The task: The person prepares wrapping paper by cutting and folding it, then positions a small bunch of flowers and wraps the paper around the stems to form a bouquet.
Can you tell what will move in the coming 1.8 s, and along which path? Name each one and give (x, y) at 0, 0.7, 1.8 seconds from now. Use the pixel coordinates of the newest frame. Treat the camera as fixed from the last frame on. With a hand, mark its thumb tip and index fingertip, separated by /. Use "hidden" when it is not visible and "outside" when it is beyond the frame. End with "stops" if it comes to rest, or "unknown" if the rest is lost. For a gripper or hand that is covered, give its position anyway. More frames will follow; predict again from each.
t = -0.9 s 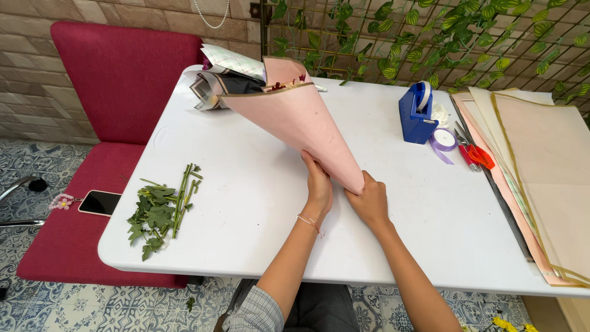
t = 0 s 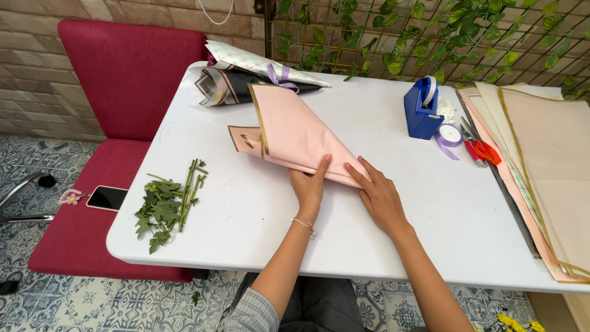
left hand: (335, 155)/(304, 153) (292, 143)/(268, 134) (343, 178)/(348, 167)

